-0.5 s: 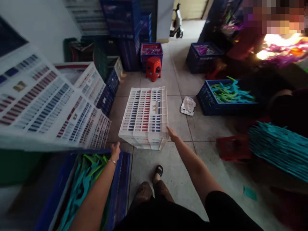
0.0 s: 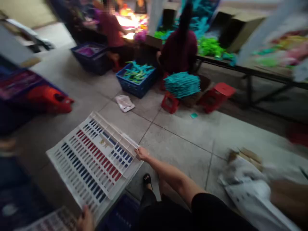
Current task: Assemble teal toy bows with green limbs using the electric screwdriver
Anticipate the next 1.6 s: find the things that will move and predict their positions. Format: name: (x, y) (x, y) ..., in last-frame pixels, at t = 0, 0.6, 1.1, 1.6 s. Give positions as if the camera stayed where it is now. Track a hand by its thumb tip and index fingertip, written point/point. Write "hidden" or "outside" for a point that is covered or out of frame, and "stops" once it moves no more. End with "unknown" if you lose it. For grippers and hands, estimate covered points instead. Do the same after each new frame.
white crate with striped liner: (96, 164) (165, 119) (228, 116) (269, 108)
right hand: (133, 154)/(135, 151) (198, 143)/(199, 143) (256, 143)/(258, 144) (297, 135)/(299, 137)

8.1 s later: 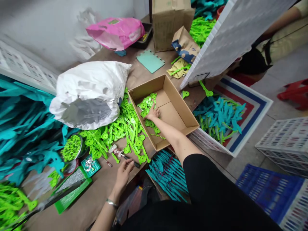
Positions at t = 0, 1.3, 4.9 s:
open shallow cardboard box: (164, 111) hidden (155, 75)
bunch of green plastic limbs: (148, 109) (161, 109) hidden
right hand: (144, 118)/(155, 103) (151, 111)/(155, 109) (190, 174)/(190, 172)

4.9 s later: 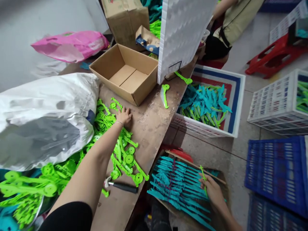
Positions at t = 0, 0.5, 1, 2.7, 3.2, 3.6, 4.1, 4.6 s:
thin green plastic stick: (204, 180) (182, 141) hidden hidden hidden hidden hidden hidden
left hand: (134, 113)/(131, 109) (143, 166)/(142, 150) outside outside outside unknown
right hand: (201, 177)/(200, 175) (185, 145)/(183, 144) unknown

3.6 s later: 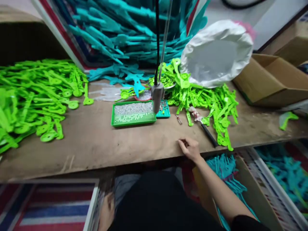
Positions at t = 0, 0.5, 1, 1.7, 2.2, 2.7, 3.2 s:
white crate with striped liner: (48, 207) outside outside (56, 211) (54, 209) stops
green tray of screws: (134, 114) (134, 114) (134, 114) (131, 117) (129, 126) stops
right hand: (178, 141)/(177, 142) (176, 140)/(179, 139) (173, 143)/(174, 143) (130, 129)/(130, 130) (124, 133)/(125, 124) (115, 136)/(112, 125) (132, 127)/(139, 117)

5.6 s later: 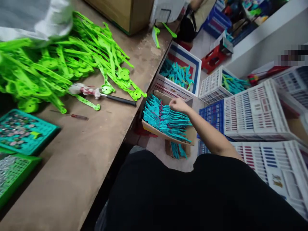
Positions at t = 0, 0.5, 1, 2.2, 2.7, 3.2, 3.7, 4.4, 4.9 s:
teal bow body with wires: hidden (169, 132) (186, 108) (121, 124) (22, 223) (40, 200) (53, 193) (40, 202) (41, 200)
right hand: (170, 105)/(169, 106) (168, 128)/(167, 127) (189, 107)/(185, 108) (137, 121)/(141, 113) (52, 207)/(71, 190) (46, 131)/(39, 135) (36, 123)/(34, 125) (56, 159)/(55, 161) (60, 163)/(61, 165)

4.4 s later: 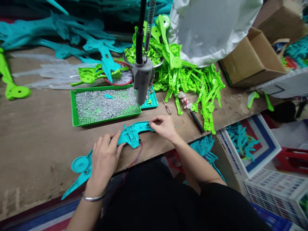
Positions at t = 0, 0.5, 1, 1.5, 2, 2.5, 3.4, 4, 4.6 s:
left hand: (124, 141)/(120, 131) (125, 143)/(120, 132) (124, 141)/(119, 131) (124, 141)/(119, 131) (123, 141)/(119, 131) (125, 140)/(122, 130) (112, 190)/(114, 180) (110, 193)/(107, 185) (108, 195)/(107, 192)
right hand: (151, 122)/(149, 122) (150, 125)/(147, 126) (150, 95)/(148, 96) (148, 120)/(147, 119) (147, 122)/(145, 124) (149, 127)/(141, 120) (147, 141)/(145, 138) (138, 142)/(139, 141) (138, 144)/(142, 140)

